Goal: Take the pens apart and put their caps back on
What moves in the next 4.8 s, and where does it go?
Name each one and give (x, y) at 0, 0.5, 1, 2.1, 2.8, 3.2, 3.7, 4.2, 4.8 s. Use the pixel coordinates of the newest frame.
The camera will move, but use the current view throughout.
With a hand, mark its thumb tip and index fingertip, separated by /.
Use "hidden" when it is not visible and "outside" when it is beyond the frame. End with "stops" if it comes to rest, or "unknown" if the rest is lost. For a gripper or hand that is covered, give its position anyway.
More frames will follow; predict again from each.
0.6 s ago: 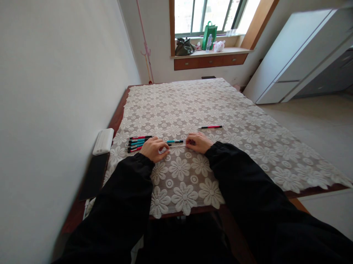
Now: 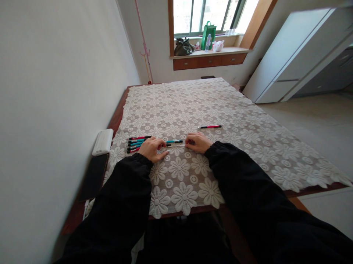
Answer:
left hand: (167, 152)/(165, 148) (168, 152)/(166, 148) (169, 150)/(167, 147) (169, 151)/(168, 149) (168, 151)/(167, 147) (168, 151)/(167, 148) (159, 145)/(163, 140) stops

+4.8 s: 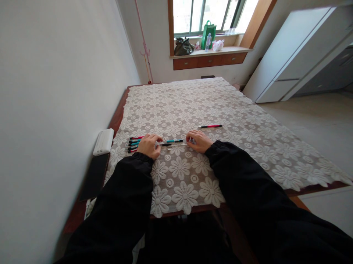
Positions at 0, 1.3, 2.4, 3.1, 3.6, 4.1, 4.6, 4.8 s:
left hand: (158, 146)/(162, 142) (167, 147)/(168, 147) (168, 149)/(168, 149) (168, 149)/(168, 149) (167, 149)/(168, 149) (167, 149)/(168, 149) (169, 149)/(169, 149) (171, 150)/(170, 149)
right hand: (187, 143)/(187, 143) (188, 144)/(188, 145) (191, 145)/(190, 146) (188, 146)/(188, 146) (188, 145)/(189, 146) (188, 144)/(189, 145) (184, 147)/(184, 148) (181, 147)/(182, 148)

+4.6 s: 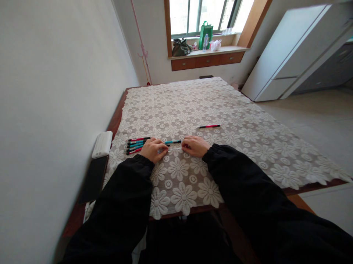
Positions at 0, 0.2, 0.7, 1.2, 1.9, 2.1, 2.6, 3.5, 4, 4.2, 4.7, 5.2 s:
teal pen barrel: (173, 142) (173, 142) (173, 142) (173, 142) (173, 142) (173, 142) (173, 142) (184, 141) (189, 144) (188, 144) (179, 149) (179, 148)
right hand: (182, 148)/(183, 149) (180, 148)/(181, 149) (177, 155)/(169, 154) (175, 155)/(175, 156) (183, 145)/(181, 146) (182, 146)/(181, 146) (182, 146)/(181, 147) (184, 141)/(181, 139) (190, 145)/(186, 145) (190, 145)/(186, 145) (180, 149)/(176, 150) (180, 148)/(176, 149)

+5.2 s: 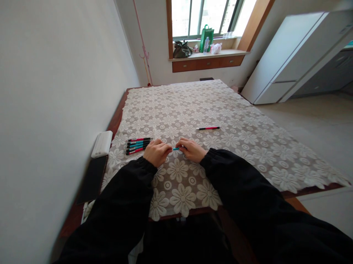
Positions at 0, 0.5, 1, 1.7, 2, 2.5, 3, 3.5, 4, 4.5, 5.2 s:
teal pen barrel: (179, 149) (180, 145) (183, 142) (180, 147) (177, 147) (177, 146) (178, 144) (178, 140) stops
black pen grip and tip: (166, 148) (166, 146) (164, 142) (168, 148) (168, 148) (167, 146) (166, 144) (167, 142) (166, 144) (167, 141) (167, 140)
left hand: (172, 150)/(171, 150) (163, 141)/(167, 135) (163, 144)/(165, 142) (171, 149)/(171, 146) (172, 149)/(172, 146) (170, 147)/(171, 145) (167, 146)/(168, 143) (163, 140)/(164, 147) (162, 139)/(159, 150) (163, 141)/(162, 142) (163, 140)/(162, 147)
right hand: (180, 149)/(176, 149) (180, 145)/(176, 147) (182, 143)/(179, 144) (178, 151)/(175, 145) (177, 148)/(176, 147) (178, 146)/(178, 145) (180, 143)/(181, 145) (183, 139)/(181, 141) (183, 139)/(182, 142) (182, 140)/(183, 143) (182, 140)/(182, 139)

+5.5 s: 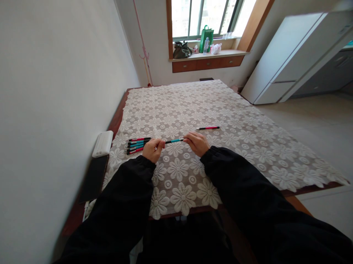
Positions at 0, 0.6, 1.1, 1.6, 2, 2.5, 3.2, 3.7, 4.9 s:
teal pen barrel: (179, 140) (180, 139) (206, 122) (210, 125) stops
black pen grip and tip: (168, 142) (170, 141) (197, 122) (201, 126) stops
red pen with black grip: (139, 150) (139, 150) (139, 150) (139, 150) (139, 150) (139, 150) hidden hidden (174, 144)
left hand: (164, 142)/(164, 149) (165, 141)/(165, 140) (164, 142)/(164, 142) (164, 142)/(165, 142) (165, 142)/(165, 142) (165, 143)/(165, 142) (147, 146)/(150, 143) (154, 145)/(154, 145) (163, 139)/(159, 139)
right hand: (183, 140)/(183, 142) (184, 139)/(184, 140) (210, 122)/(208, 122) (213, 123)/(212, 122) (215, 125)/(211, 123) (214, 127)/(211, 126) (210, 124)/(208, 123) (197, 131)/(194, 132) (183, 147)/(183, 146)

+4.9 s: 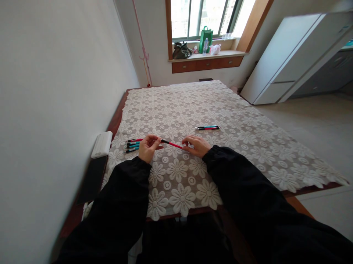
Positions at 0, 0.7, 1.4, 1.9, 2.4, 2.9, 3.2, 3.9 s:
left hand: (162, 140)/(157, 140) (162, 142)/(161, 146) (166, 148)/(165, 153) (166, 147)/(163, 153) (166, 148)/(167, 149) (167, 149)/(167, 150) (167, 150)/(166, 155) (167, 148)/(161, 156)
right hand: (182, 147)/(182, 146) (185, 140)/(187, 145) (183, 144)/(187, 149) (183, 144)/(187, 149) (182, 148)/(186, 150) (181, 148)/(190, 151) (181, 149)/(189, 152) (180, 150)/(186, 154)

